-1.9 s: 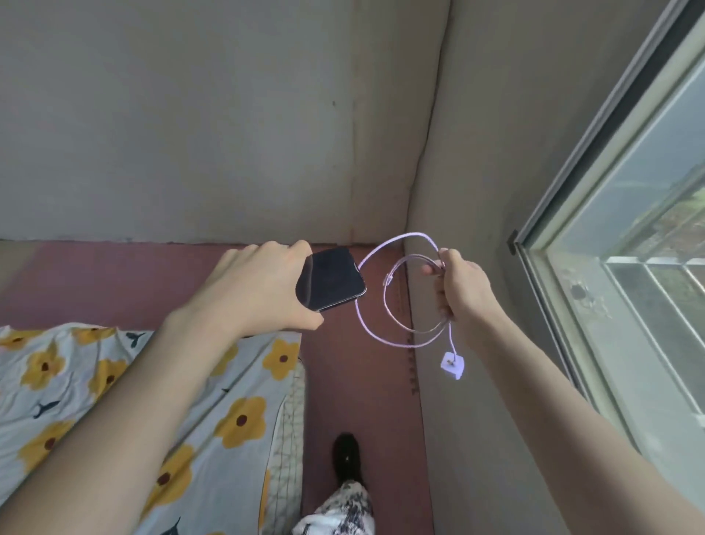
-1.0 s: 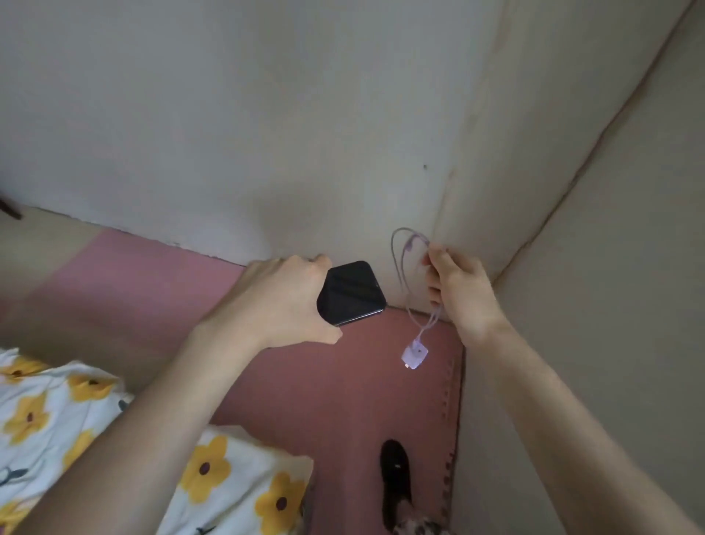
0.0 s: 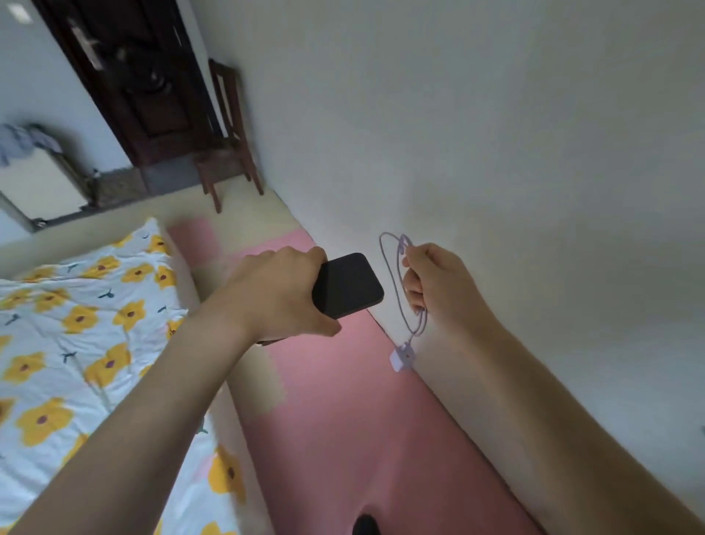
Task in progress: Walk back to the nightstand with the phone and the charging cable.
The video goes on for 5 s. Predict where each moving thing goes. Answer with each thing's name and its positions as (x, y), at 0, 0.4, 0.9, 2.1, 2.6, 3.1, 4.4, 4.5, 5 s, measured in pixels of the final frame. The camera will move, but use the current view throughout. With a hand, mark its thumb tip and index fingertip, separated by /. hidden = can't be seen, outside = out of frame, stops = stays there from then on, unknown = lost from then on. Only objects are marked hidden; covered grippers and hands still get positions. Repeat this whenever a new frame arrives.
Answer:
black smartphone: (334, 289) (279, 210) (268, 145) (174, 99) (172, 84) (163, 72) (114, 63) (111, 61) (85, 69)
purple charging cable with plug: (405, 292) (328, 212) (306, 142) (200, 94) (192, 82) (180, 72) (125, 60) (121, 58) (86, 65)
left hand: (335, 326)/(317, 284) (285, 236)/(265, 206) (275, 165)/(255, 146) (180, 111)/(166, 100) (177, 93)/(167, 82) (168, 80)/(159, 69) (120, 67)/(111, 63) (117, 65)/(107, 60) (93, 71)/(80, 69)
right hand: (408, 252)/(409, 270) (323, 166)/(313, 178) (294, 114)/(289, 120) (193, 77)/(189, 81) (186, 69)/(183, 73) (175, 62)/(173, 64) (119, 54)/(117, 54) (114, 51)/(113, 53) (80, 59)/(80, 62)

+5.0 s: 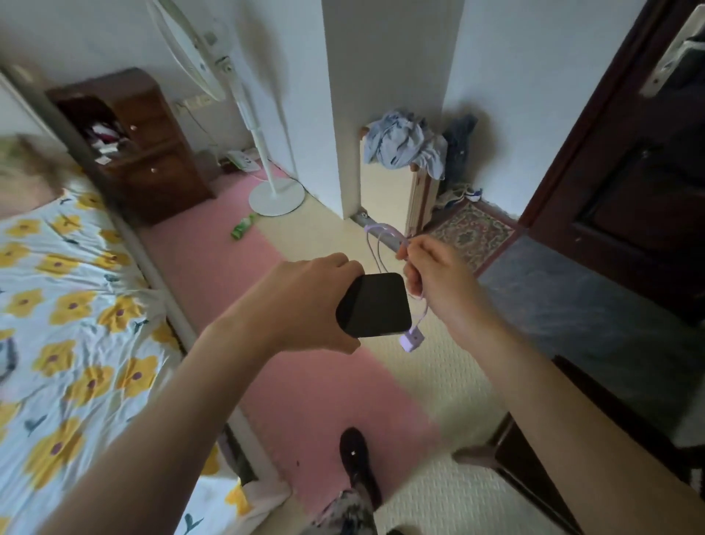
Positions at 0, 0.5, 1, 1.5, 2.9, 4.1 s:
black smartphone: (359, 307) (258, 118) (212, 80) (205, 42) (48, 20) outside
purple charging cable with plug: (403, 276) (335, 176) (277, 134) (239, 87) (92, 55) (22, 28)
left hand: (356, 342)/(357, 288) (291, 205)/(289, 173) (245, 164)/(239, 132) (224, 109)/(212, 86) (75, 66)/(65, 53) (9, 39)/(4, 32)
right hand: (413, 245)/(395, 261) (327, 143)/(322, 164) (261, 110)/(257, 122) (228, 72)/(227, 80) (85, 41)/(83, 44) (19, 18)/(15, 21)

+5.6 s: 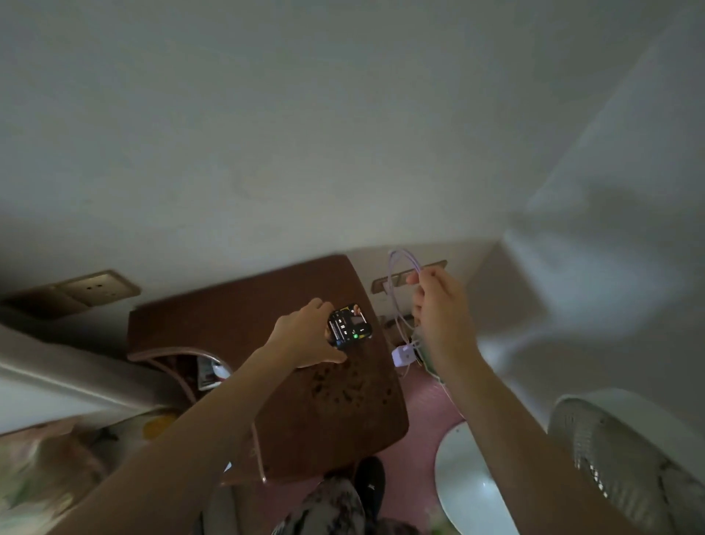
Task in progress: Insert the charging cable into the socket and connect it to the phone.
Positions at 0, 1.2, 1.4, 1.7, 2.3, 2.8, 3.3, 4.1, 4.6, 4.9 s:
black smartphone: (339, 330) (332, 302) (315, 303) stops
purple charging cable with plug: (400, 300) (402, 289) (402, 290) (398, 264) (401, 270) (406, 303) (398, 290) (326, 265) (370, 337) (364, 355)
left hand: (347, 356)/(333, 315) (334, 327)/(327, 287) (363, 342)/(375, 287) (412, 349)/(415, 346) (379, 263)/(418, 293) (391, 289)/(388, 311) (376, 281)/(378, 293) (277, 218)/(276, 234) (399, 287)/(402, 279) (372, 250)/(390, 231)
right hand: (423, 278)/(409, 289) (427, 276)/(411, 280) (425, 274)/(409, 279) (425, 249)/(405, 263) (420, 269)/(413, 290) (430, 292)/(417, 303) (426, 280)/(409, 275) (504, 269)/(483, 284) (396, 262)/(376, 260) (394, 250)/(401, 266)

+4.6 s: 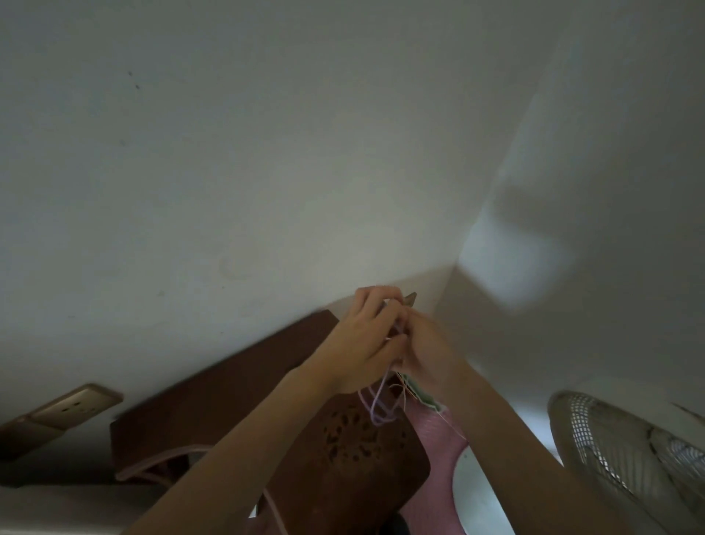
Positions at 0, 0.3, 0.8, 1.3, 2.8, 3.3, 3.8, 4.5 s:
black smartphone: (314, 365) (314, 365) (314, 365) (314, 365) (314, 365) (314, 365) (314, 365) (329, 357)
purple charging cable with plug: (384, 386) (386, 405) (400, 352) (392, 355) (375, 342) (373, 359) (373, 348) (377, 320)
left hand: (401, 334)/(401, 326) (363, 304)/(375, 284) (375, 288)/(386, 298) (367, 307)/(364, 319) (367, 314)/(360, 326) unknown
right hand: (389, 311)/(371, 312) (390, 303)/(397, 314) (431, 281)/(416, 290) (400, 320)/(397, 334) (389, 322)/(396, 327) (386, 317)/(392, 321) (387, 321)/(386, 320) (372, 308)/(369, 325)

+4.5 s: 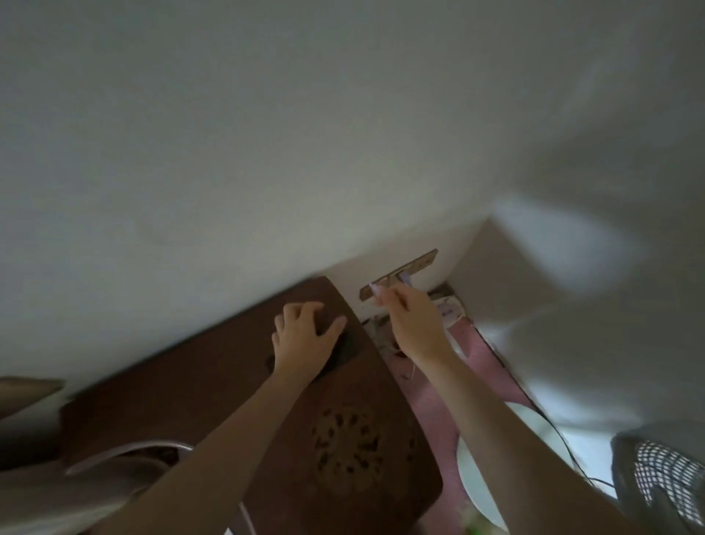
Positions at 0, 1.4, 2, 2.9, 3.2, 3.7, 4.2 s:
black smartphone: (319, 353) (332, 279) (350, 268) (351, 326) (365, 324) (365, 356) (331, 394)
purple charging cable with plug: (388, 303) (373, 453) (442, 464) (450, 508) (458, 478) (421, 481) (391, 324)
left hand: (341, 318)/(326, 308) (333, 244)/(346, 286) (406, 331)/(334, 261) (343, 443)/(343, 361) (344, 428)/(358, 344) (350, 434)/(375, 339) (316, 439)/(326, 377)
right hand: (382, 287)/(377, 310) (374, 404)/(362, 423) (468, 345)/(452, 365) (413, 435)/(416, 469) (424, 423)/(434, 457) (368, 445)/(371, 338) (315, 440)/(331, 392)

